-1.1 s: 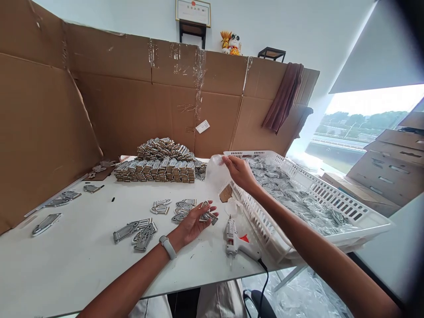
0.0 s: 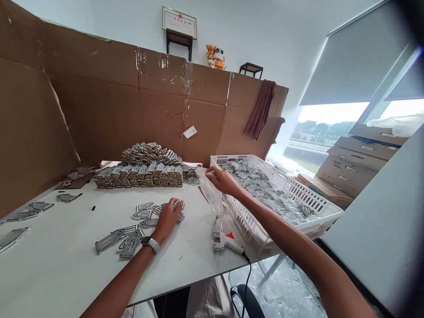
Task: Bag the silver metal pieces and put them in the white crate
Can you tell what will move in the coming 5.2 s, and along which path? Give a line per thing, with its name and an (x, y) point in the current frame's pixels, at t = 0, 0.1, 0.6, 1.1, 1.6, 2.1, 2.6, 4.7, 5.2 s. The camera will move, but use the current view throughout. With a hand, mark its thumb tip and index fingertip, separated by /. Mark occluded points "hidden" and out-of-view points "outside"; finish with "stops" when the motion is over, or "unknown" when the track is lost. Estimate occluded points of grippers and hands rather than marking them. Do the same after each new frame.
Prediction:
clear plastic bag: (211, 188) (211, 190) (217, 195) (213, 192) (211, 188) (220, 185) (316, 251) hidden hidden
bunch of silver metal pieces: (178, 210) (179, 211) (182, 216) (183, 218) (184, 218) (185, 218) hidden hidden hidden
left hand: (183, 201)/(181, 204) (183, 202)/(182, 206) (183, 205)/(183, 208) (184, 204)/(185, 206) (186, 202)/(186, 206) (191, 204)/(188, 212) (192, 206)/(190, 214) stops
right hand: (207, 175)/(207, 175) (206, 177)/(206, 178) (207, 178)/(207, 179) (207, 176)/(207, 177) (209, 172)/(207, 174) (224, 167)/(216, 167) (281, 217)/(284, 227) unknown

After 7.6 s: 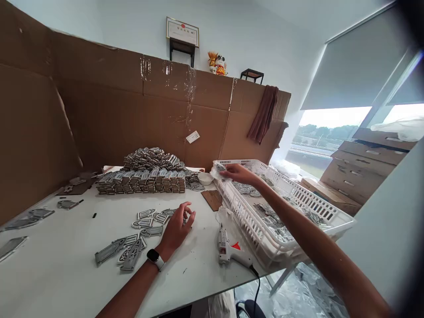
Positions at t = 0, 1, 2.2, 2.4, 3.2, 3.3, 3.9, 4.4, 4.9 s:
clear plastic bag: hidden (204, 215) (201, 211) (199, 209) (201, 206) (200, 207) (202, 204) (206, 193) (226, 185)
bunch of silver metal pieces: hidden (206, 203) (203, 206) (202, 204) (201, 209) (201, 211) (201, 211) (200, 217) (190, 213)
left hand: (193, 213)/(190, 206) (199, 217)/(199, 221) (194, 215)/(195, 220) (198, 216)/(195, 211) (206, 218)/(205, 210) (207, 219)/(206, 211) (205, 217)/(204, 211) (206, 217)/(204, 213) (195, 215)/(195, 209)

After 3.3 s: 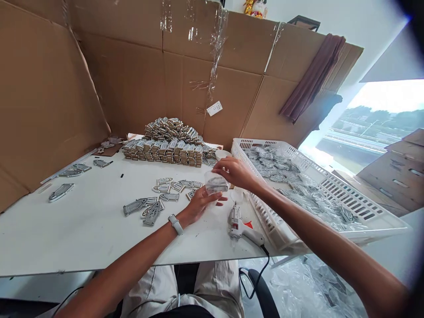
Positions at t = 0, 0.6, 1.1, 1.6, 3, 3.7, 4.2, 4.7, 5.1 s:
clear plastic bag: (216, 181) (218, 179) (223, 168) (247, 162) hidden hidden hidden hidden hidden
bunch of silver metal pieces: (217, 185) (217, 185) (215, 191) (204, 186) (195, 182) (196, 183) hidden hidden hidden
clear plastic bag: hidden hidden hidden hidden hidden hidden (237, 160) (211, 175) (212, 172)
bunch of silver metal pieces: hidden hidden hidden hidden hidden hidden hidden (215, 191) (215, 181)
left hand: (222, 194)/(221, 186) (220, 191)/(219, 186) (221, 192)/(218, 188) (209, 188)/(210, 183) (196, 179)/(191, 173) (196, 178)/(194, 173) (209, 186)/(203, 169) (215, 186)/(210, 190) (205, 176)/(201, 181)
right hand: (213, 167)/(215, 170) (217, 161)/(218, 164) (226, 149)/(226, 152) (253, 131)/(251, 145) (293, 180)/(297, 178) (299, 165)/(304, 165) (235, 145)/(237, 149) (219, 158)/(215, 158) (215, 165)/(218, 171)

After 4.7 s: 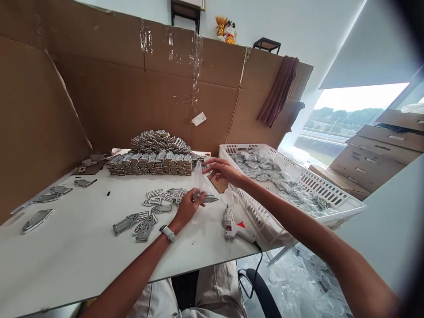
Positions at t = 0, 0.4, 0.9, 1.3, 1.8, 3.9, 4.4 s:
clear plastic bag: (202, 184) (203, 180) (187, 177) (199, 182) (206, 176) (343, 208) (343, 208)
bunch of silver metal pieces: (207, 199) (207, 189) (201, 182) (207, 176) (203, 188) (187, 194) hidden
left hand: (207, 194)/(202, 198) (196, 185)/(193, 190) (196, 188)/(195, 186) (197, 189)/(196, 187) (197, 187)/(200, 189) (181, 190)/(179, 188) (193, 190)/(193, 185)
right hand: (208, 166)/(204, 167) (205, 173)/(208, 178) (200, 181)/(205, 185) (204, 169)/(207, 175) (207, 161)/(207, 165) (256, 168)/(260, 166) (223, 156)/(228, 163)

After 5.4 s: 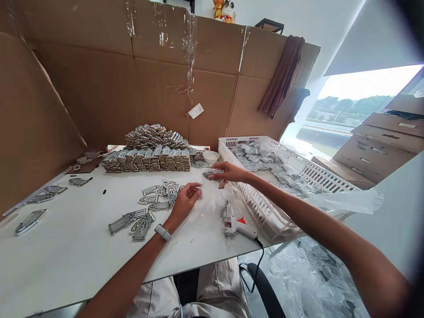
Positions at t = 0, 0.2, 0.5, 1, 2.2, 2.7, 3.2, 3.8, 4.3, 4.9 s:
clear plastic bag: (351, 201) (351, 201) (351, 201) (351, 201) (387, 206) (389, 253) hidden hidden hidden hidden
clear plastic bag: (211, 190) (211, 187) (202, 181) (222, 162) hidden hidden hidden hidden hidden hidden
bunch of silver metal pieces: (211, 175) (213, 173) (206, 176) (192, 207) (186, 188) (186, 189) (186, 188) hidden hidden hidden
clear plastic bag: hidden hidden hidden hidden hidden hidden (301, 177) (218, 159) (199, 174) (190, 176)
bunch of silver metal pieces: hidden hidden hidden hidden hidden hidden hidden (217, 172) (200, 189) (201, 191)
left hand: (204, 191)/(201, 187) (201, 188)/(200, 185) (193, 180)/(207, 185) (201, 190)/(200, 190) (182, 189)/(181, 189) (182, 188)/(180, 188) (183, 185)/(182, 184) (212, 171)/(206, 156) (202, 179)/(192, 184) (194, 182)/(193, 178)
right hand: (208, 179)/(209, 177) (210, 170)/(215, 175) (207, 162)/(213, 172) (228, 136)/(226, 143) (388, 202)/(372, 206) unknown

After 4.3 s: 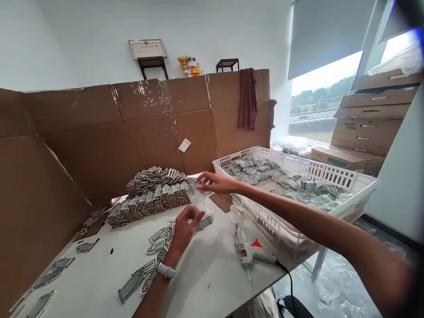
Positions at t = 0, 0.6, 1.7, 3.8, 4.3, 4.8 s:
bunch of silver metal pieces: (205, 222) (207, 222) (203, 193) (193, 224) (193, 226) hidden
clear plastic bag of silver metal pieces: hidden hidden hidden hidden (237, 170) (206, 217)
left hand: (204, 211)/(197, 218) (197, 216)/(197, 211) (187, 216)/(197, 209) (194, 221)/(190, 224) (192, 222)/(189, 226) (201, 216)/(204, 214)
right hand: (196, 190)/(197, 183) (200, 204)/(202, 208) (203, 187)/(210, 194) unknown

